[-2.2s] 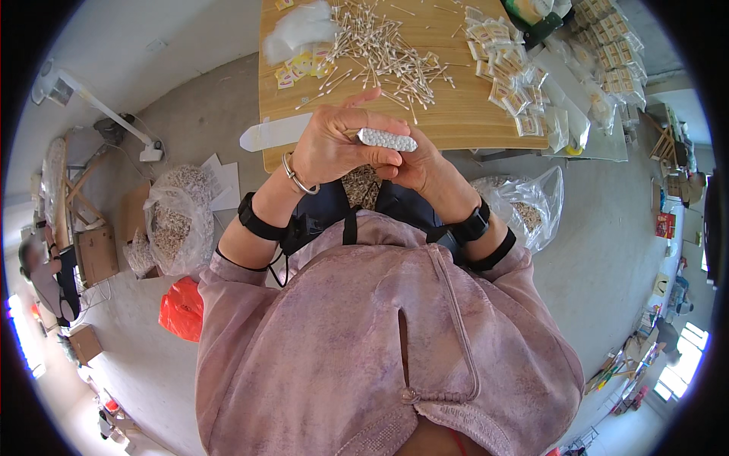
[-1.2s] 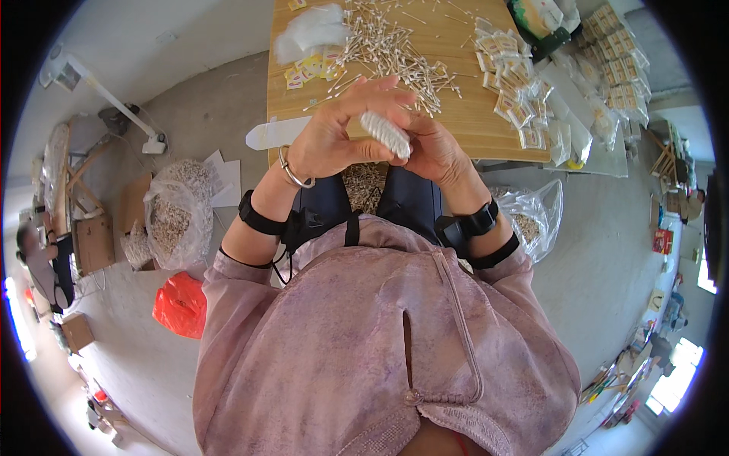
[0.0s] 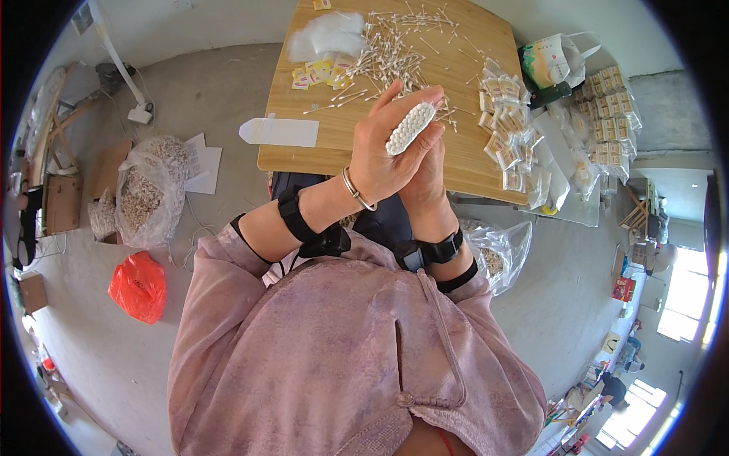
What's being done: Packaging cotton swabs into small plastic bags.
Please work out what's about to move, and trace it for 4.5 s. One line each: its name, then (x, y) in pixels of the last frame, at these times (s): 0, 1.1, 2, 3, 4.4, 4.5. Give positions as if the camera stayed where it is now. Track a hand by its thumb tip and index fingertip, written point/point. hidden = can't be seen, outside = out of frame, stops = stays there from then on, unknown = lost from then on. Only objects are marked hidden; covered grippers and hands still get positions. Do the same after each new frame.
small clear plastic bag of cotton swabs: (410, 128) (413, 170) (418, 171) (401, 174) (413, 166) (410, 168)
left hand: (440, 130)/(438, 96) (400, 204)/(422, 168) (413, 191)/(428, 166) (418, 210)/(422, 191) (405, 185)/(424, 170) (401, 174)/(418, 162)
right hand: (428, 104)/(395, 96) (417, 117)/(392, 115) (408, 124)/(387, 124) (375, 126)/(358, 128) (409, 133)/(390, 135) (396, 123)/(381, 129)

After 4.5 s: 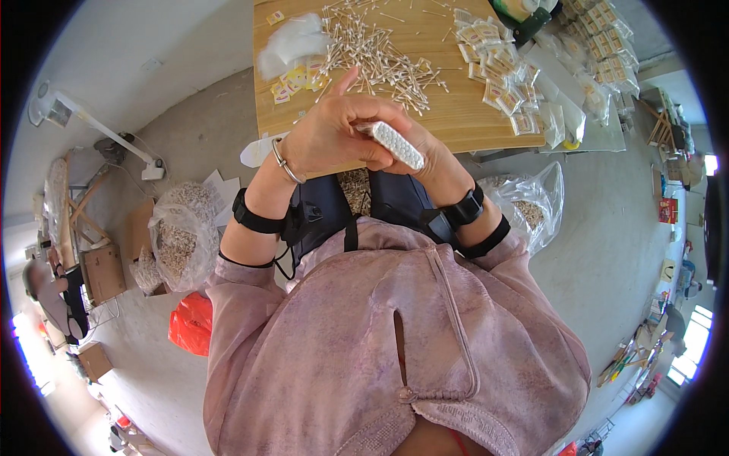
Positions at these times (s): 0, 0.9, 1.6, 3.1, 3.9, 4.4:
small clear plastic bag of cotton swabs: (395, 145) (391, 147) (383, 83) (387, 84) (367, 125) (361, 102)
left hand: (389, 154)/(401, 136) (389, 155)/(393, 143) (418, 110)/(377, 63) (419, 138)/(389, 40) (371, 131)/(368, 111) (362, 112)/(357, 93)
right hand: (367, 106)/(354, 117) (368, 111)/(355, 121) (400, 64)/(375, 76) (392, 61)/(365, 65) (354, 93)/(365, 97) (374, 101)/(367, 90)

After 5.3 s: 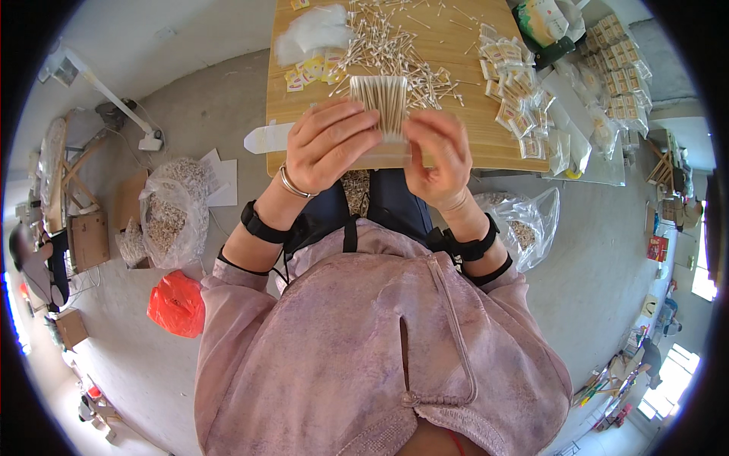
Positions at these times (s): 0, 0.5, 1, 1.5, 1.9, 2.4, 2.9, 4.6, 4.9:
small clear plastic bag of cotton swabs: (378, 108) (391, 115) (389, 137) (382, 122) (382, 128) (381, 132) (383, 137) (393, 132) (393, 129)
left hand: (368, 138)/(376, 128) (341, 138)/(354, 128) (392, 154)/(384, 121) (385, 137)/(377, 115) (385, 142)/(380, 122) (383, 141)/(380, 122) (398, 147)/(396, 128) (396, 148)/(390, 121) (400, 137)/(392, 118)
right hand: (422, 139)/(407, 123) (390, 131)/(391, 111) (388, 140)/(389, 117) (381, 138)/(381, 126) (382, 138)/(382, 125) (387, 135)/(383, 117) (390, 140)/(384, 124) (389, 139)/(389, 124) (389, 139)/(390, 120)

